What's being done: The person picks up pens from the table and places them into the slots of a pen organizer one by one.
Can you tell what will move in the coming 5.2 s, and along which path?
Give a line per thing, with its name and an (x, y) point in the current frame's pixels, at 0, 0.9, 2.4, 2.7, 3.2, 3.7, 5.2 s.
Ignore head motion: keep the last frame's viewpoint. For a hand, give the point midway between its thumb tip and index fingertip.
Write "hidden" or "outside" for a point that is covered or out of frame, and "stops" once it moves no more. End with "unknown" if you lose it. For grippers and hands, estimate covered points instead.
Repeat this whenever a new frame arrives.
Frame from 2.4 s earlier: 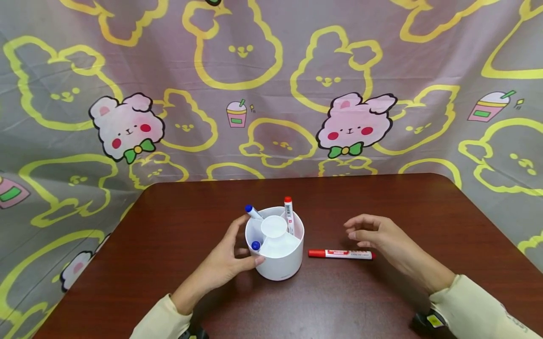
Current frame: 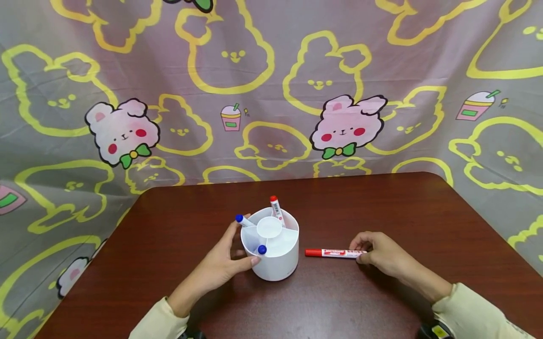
red and white marker: (337, 253) (335, 249) (336, 220) (331, 212) (318, 207) (304, 214) (291, 230)
right hand: (355, 259) (351, 247) (349, 200) (344, 191) (332, 186) (312, 193) (295, 217)

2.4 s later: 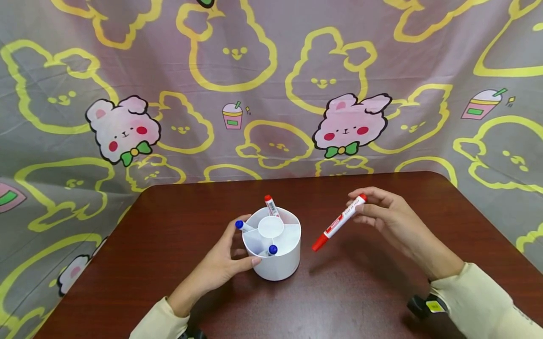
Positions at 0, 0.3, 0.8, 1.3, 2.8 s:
red and white marker: (339, 222) (334, 214) (321, 209) (306, 216) (293, 232)
right hand: (352, 201) (348, 192) (335, 186) (314, 193) (297, 217)

